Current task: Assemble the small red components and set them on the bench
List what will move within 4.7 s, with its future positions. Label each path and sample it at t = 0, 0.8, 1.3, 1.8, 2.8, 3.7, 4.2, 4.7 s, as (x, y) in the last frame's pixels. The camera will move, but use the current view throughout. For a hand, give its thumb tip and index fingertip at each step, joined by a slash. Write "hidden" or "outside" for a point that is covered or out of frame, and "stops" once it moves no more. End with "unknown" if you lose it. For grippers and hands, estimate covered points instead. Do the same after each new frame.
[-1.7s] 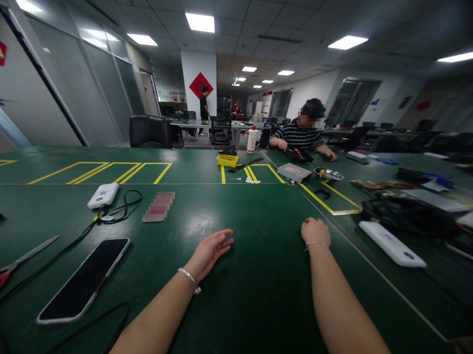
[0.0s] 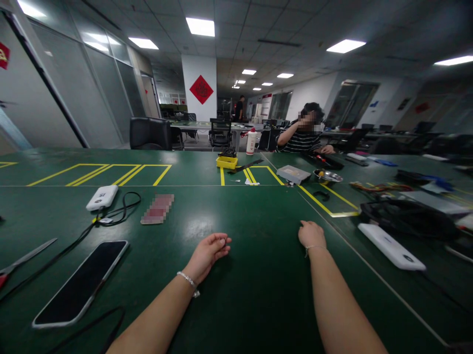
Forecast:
small red component with metal end: (225, 242) (233, 246) (229, 243) hidden hidden hidden hidden hidden
left hand: (226, 241)/(226, 237) (234, 249)/(234, 245) (232, 248)/(233, 247) (228, 242)/(229, 242) (231, 244)/(231, 249) (231, 244)/(229, 249) (232, 245)/(229, 250) (229, 241)/(229, 245)
right hand: (304, 228)/(302, 221) (242, 235)/(237, 234) (230, 241)/(225, 243) (228, 247)/(219, 240) (227, 248)/(230, 246) stops

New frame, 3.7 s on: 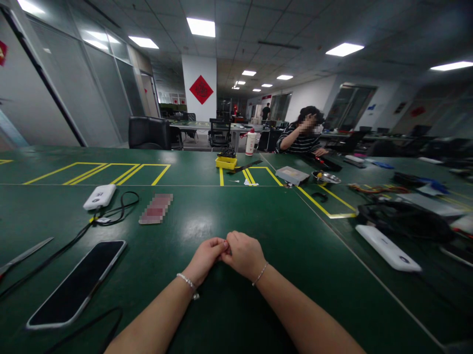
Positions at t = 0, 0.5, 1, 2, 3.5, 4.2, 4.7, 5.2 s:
right hand: (226, 248)/(229, 247) (225, 249)/(229, 248) (224, 246)/(228, 246) (223, 249)/(225, 245) (222, 248)/(225, 246) (224, 248)/(228, 248) (220, 250)/(222, 243) (222, 250)/(222, 241)

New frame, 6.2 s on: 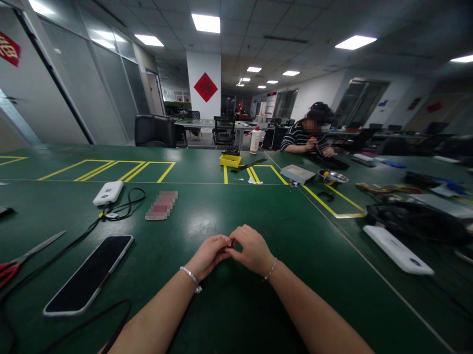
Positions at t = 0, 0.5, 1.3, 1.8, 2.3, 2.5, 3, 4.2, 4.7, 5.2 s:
right hand: (228, 250)/(231, 246) (229, 251)/(233, 245) (228, 252)/(234, 248) (227, 250)/(234, 249) (228, 248)/(234, 248) (228, 247)/(234, 248) (225, 247)/(227, 237) stops

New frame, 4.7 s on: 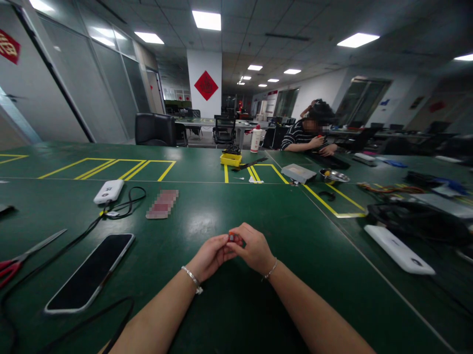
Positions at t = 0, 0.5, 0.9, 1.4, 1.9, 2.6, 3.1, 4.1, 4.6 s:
left hand: (229, 237)/(236, 239) (228, 238)/(235, 239) (231, 240)/(235, 240) (229, 238)/(233, 240) (228, 237)/(232, 238) (227, 235)/(231, 234) (226, 234)/(228, 235) (223, 231)/(230, 228) (225, 232)/(232, 230)
right hand: (229, 245)/(229, 236) (229, 247)/(229, 238) (230, 247)/(229, 242) (229, 248)/(229, 242) (231, 244)/(228, 235) (270, 217)/(271, 213) (307, 225)/(311, 223) (299, 220)/(307, 216) (307, 226)/(306, 226)

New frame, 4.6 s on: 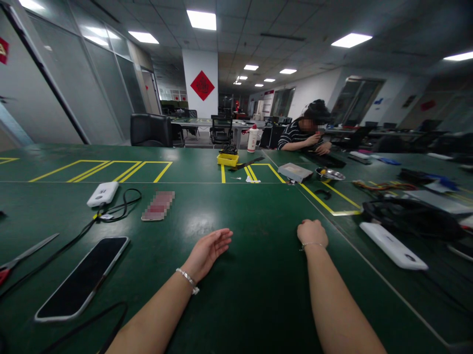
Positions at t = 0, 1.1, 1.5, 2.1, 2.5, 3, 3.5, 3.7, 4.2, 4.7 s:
small red plastic cap: hidden (304, 227) (279, 231) (232, 237) (232, 235) (229, 234) (227, 234) hidden hidden hidden
left hand: (221, 233)/(228, 231) (226, 237)/(227, 238) (227, 238)/(227, 237) (232, 245)/(233, 243) (233, 245)/(234, 244) (230, 243)/(232, 243) (227, 238)/(228, 240) (228, 239)/(228, 242) (230, 243)/(229, 247) (230, 244)/(228, 249)
right hand: (303, 225)/(302, 225) (248, 229)/(248, 221) (303, 228)/(298, 225) (235, 235)/(230, 234) (232, 237)/(232, 234) (228, 240)/(224, 242) (227, 247)/(223, 236) (227, 247)/(230, 243) (227, 249)/(229, 245) (225, 251)/(229, 246)

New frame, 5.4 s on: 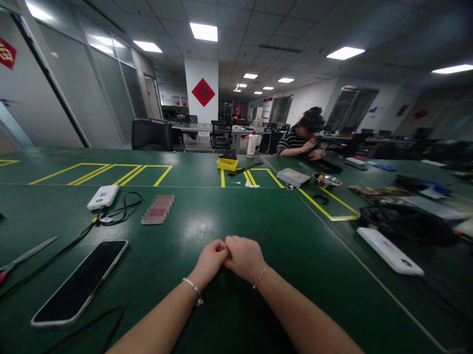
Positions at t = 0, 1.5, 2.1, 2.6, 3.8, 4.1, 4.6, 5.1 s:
small red component with metal end: hidden (227, 243) (225, 241) (226, 244) (292, 230) (304, 227) stops
small red plastic cap: hidden (227, 239) (227, 238) (227, 241) (292, 231) (304, 229) (304, 229) (304, 225)
left hand: (229, 252)/(227, 253) (225, 240)/(226, 242) (223, 239)/(229, 240) (224, 241)/(228, 243) (221, 238)/(224, 236) (221, 237)/(225, 231) (220, 235)/(220, 227) (221, 237)/(220, 230)
right hand: (226, 255)/(228, 250) (223, 249)/(225, 240) (222, 249)/(224, 239) (223, 249)/(223, 243) (302, 228)/(306, 225) (271, 224)/(276, 214) (254, 233)/(255, 219) (302, 227)/(304, 226)

